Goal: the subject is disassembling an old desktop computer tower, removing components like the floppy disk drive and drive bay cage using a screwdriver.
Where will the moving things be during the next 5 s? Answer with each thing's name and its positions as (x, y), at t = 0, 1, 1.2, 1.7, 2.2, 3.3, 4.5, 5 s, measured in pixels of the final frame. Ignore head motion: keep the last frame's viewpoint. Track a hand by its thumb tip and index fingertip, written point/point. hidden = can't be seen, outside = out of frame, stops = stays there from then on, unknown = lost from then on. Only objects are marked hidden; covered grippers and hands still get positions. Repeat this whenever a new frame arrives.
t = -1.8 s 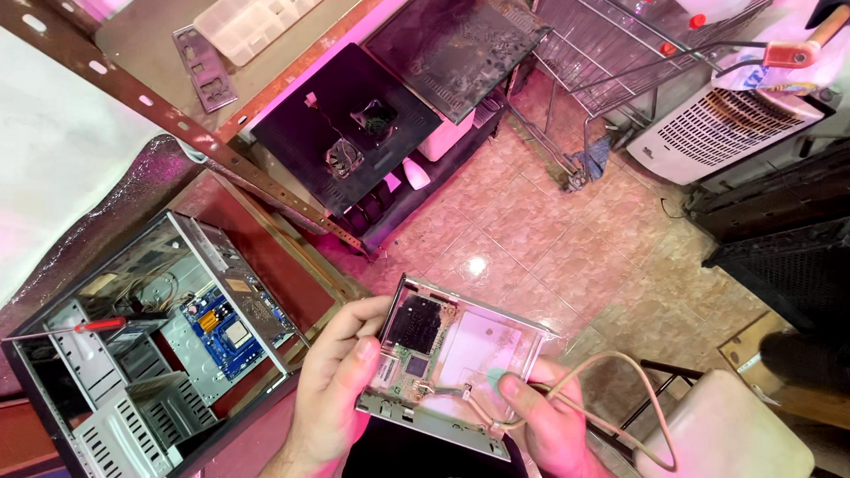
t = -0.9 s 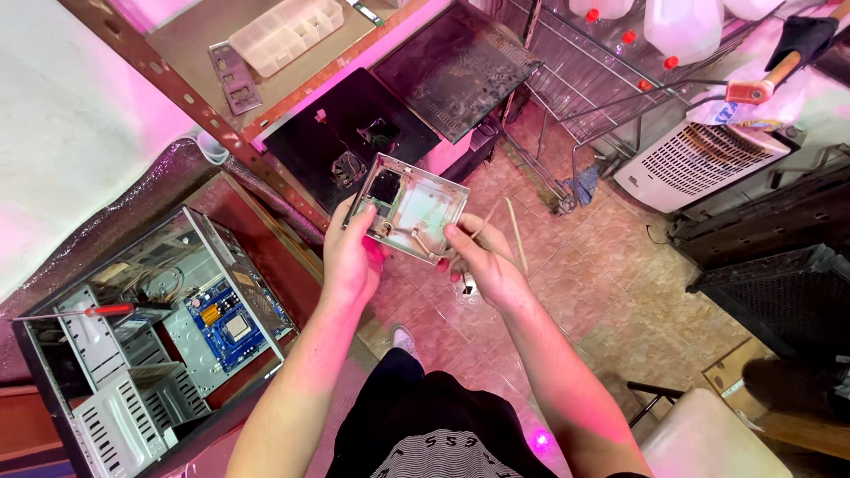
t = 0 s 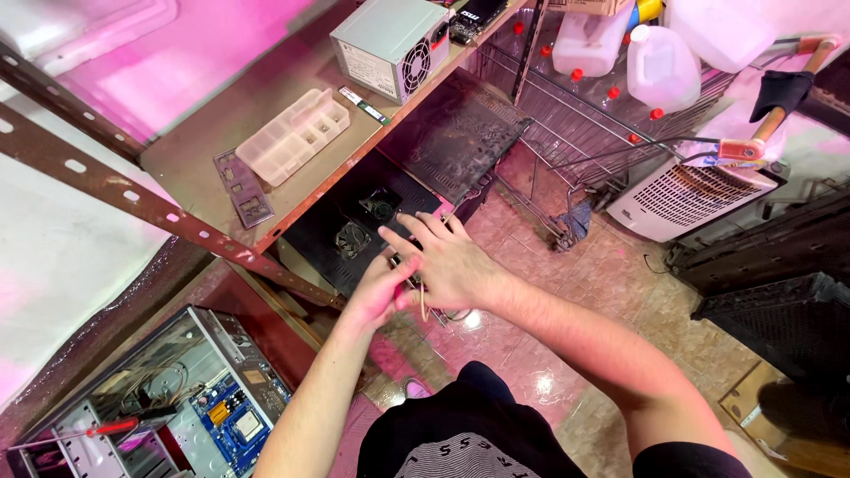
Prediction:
open metal floppy-bay drive with beige cable: (417, 276) (374, 9) (362, 22) (375, 8) (382, 13) hidden hidden hidden
long screwdriver with red handle: (88, 433) (88, 433) (88, 433) (88, 433) (88, 433) (88, 433) (136, 414) (182, 397)
open computer tower case with blue motherboard: (166, 418) (166, 418) (166, 418) (166, 418) (166, 418) (166, 418) (172, 453) (167, 455)
left hand: (408, 252)/(410, 244) (349, 2)/(340, 9) (340, 17)/(337, 21) (348, 38)/(340, 36) (361, 191)/(361, 189) outside outside outside
right hand: (395, 311)/(390, 233) (376, 29)/outside (371, 43)/outside (405, 7)/outside (405, 75)/(385, 38) outside (158, 423)/(150, 413) (202, 408)/(194, 398)

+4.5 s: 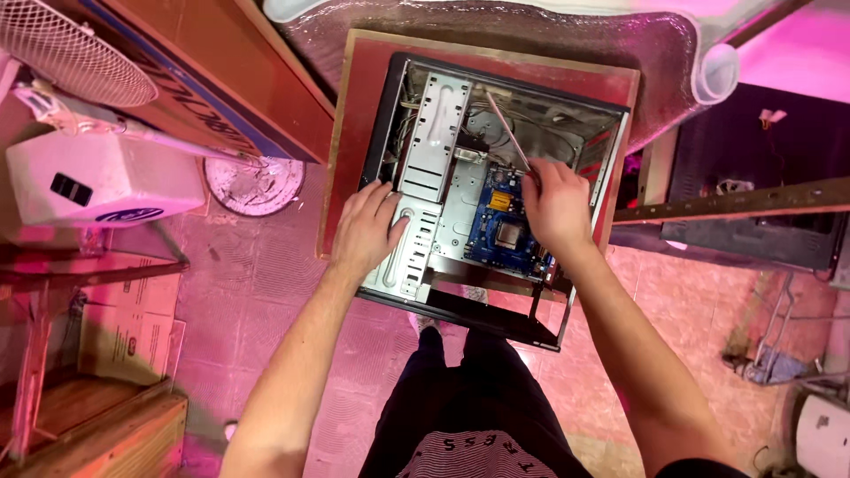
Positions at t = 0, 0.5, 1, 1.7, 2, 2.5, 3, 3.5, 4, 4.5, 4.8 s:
long screwdriver with red handle: (523, 158) (559, 187) (558, 186) (557, 189) (558, 188) (556, 190) (548, 205) (534, 203) (562, 121) (562, 125) (564, 130)
left hand: (407, 219)/(398, 197) (408, 211)/(401, 194) (407, 209)/(400, 194) (407, 208)/(400, 194) (406, 207)/(399, 195) (396, 197)/(374, 160) (381, 190)/(357, 183) stops
right hand: (524, 184)/(528, 169) (555, 212)/(563, 199) (555, 211)/(564, 201) (553, 211)/(562, 201) (554, 211)/(562, 201) (555, 213)/(562, 201) (549, 217)/(552, 206) (546, 227)/(546, 212) (571, 143)/(568, 127) (568, 145)/(566, 133) (569, 146)/(570, 137)

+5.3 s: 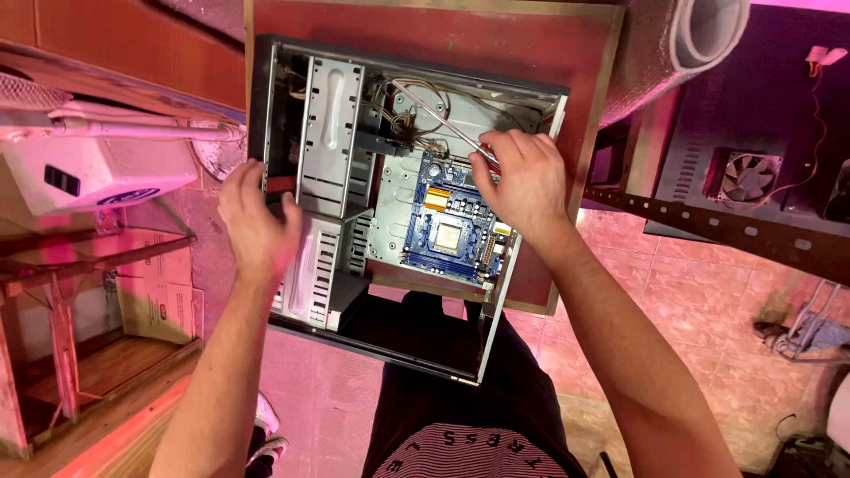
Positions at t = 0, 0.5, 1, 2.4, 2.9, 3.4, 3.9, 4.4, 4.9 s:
long screwdriver with red handle: (469, 142) (476, 141) (472, 130) (485, 134) (486, 133) (485, 135) (484, 134) (481, 133) (475, 128)
left hand: (293, 200)/(268, 167) (386, 152)/(398, 141) (429, 155)/(433, 155) (434, 149)/(432, 159) (434, 144)/(429, 156) (427, 145)/(427, 153) (424, 139)/(423, 150) (449, 144)/(446, 149) (471, 142)/(471, 134)
right hand: (470, 158)/(477, 143) (476, 156)/(483, 141) (478, 149)/(484, 136) (487, 148)/(492, 138) (487, 147)/(491, 137) (484, 150)/(491, 139) stops

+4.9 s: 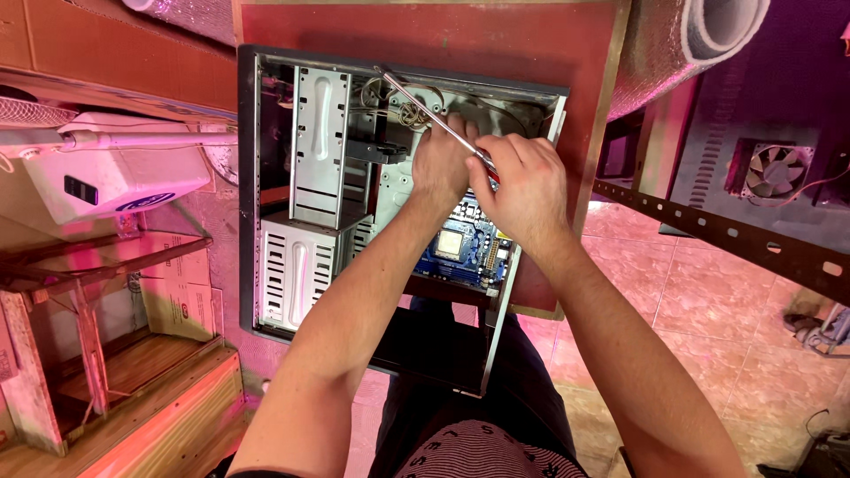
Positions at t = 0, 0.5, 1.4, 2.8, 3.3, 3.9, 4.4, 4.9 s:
long screwdriver with red handle: (461, 139) (452, 140) (457, 139) (453, 138) (454, 138) (459, 141) (454, 143) (348, 92)
open computer tower case with blue motherboard: (390, 216) (390, 216) (384, 222) (411, 218) stops
left hand: (468, 144)/(468, 136) (438, 190)/(443, 187) (242, 189)/(240, 170) (274, 183)/(269, 169) (334, 109)/(300, 100) (338, 99)/(311, 118) (309, 104)/(299, 107) (310, 104)/(315, 115)
right hand: (465, 162)/(473, 150) (461, 166)/(466, 151) (466, 169)/(476, 152) (460, 166)/(476, 150) (461, 168)/(477, 154) (467, 171)/(481, 155) (462, 172)/(478, 158) (367, 124)/(381, 105)

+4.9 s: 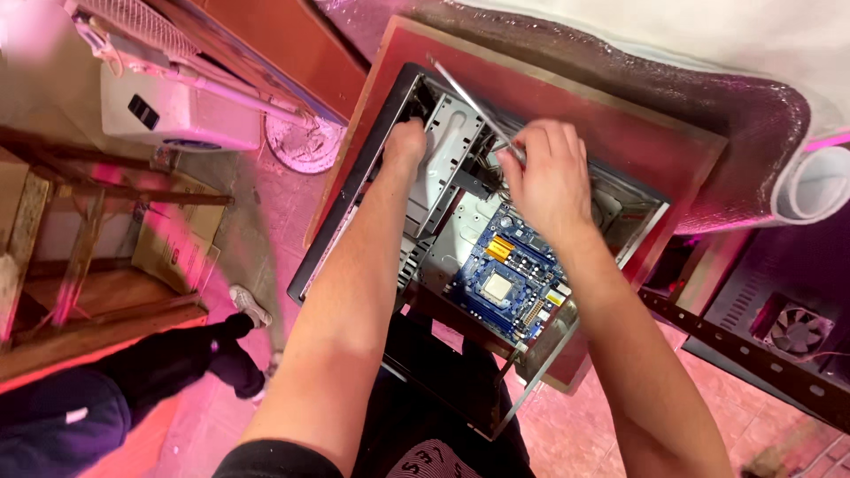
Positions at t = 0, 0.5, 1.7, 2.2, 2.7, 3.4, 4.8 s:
long screwdriver with red handle: (494, 127) (471, 101) (469, 104) (468, 105) (471, 104) (489, 161) (425, 153)
left hand: (417, 121)/(412, 131) (412, 107)/(408, 125) (408, 113)/(413, 131) (407, 111)/(410, 130) (410, 101)/(411, 129) (425, 172)/(414, 146) (447, 156)/(461, 164)
right hand: (497, 157)/(517, 147) (476, 121)/(494, 112) (475, 127)/(495, 116) (475, 127)/(495, 116) (475, 126)/(494, 114) (496, 177)/(505, 163) (467, 149)/(452, 166)

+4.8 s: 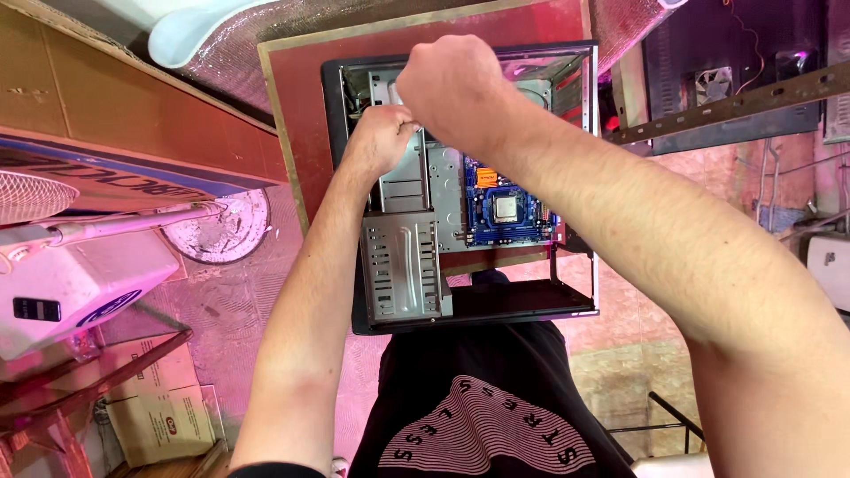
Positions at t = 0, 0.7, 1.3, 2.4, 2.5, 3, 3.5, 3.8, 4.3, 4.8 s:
long screwdriver with red handle: (417, 119) hidden hidden (422, 111) (413, 108) (403, 101) (407, 99) (411, 107) stops
left hand: (414, 124)/(429, 124) (425, 115)/(424, 128) (392, 130)/(383, 138) (431, 114)/(447, 109) (425, 118)/(408, 125) (408, 104)/(403, 104) (427, 112)/(402, 101) (437, 126)/(429, 96) (440, 127)/(405, 107) (448, 132)/(422, 106)
right hand: (451, 93)/(448, 115) (444, 114)/(445, 100) (439, 101)/(449, 122) (451, 95)/(458, 94) (453, 102)/(440, 90) (404, 92)/(440, 83) (401, 106)/(442, 89) (402, 96)/(436, 88) (417, 101)/(444, 89) (455, 106)/(436, 92)

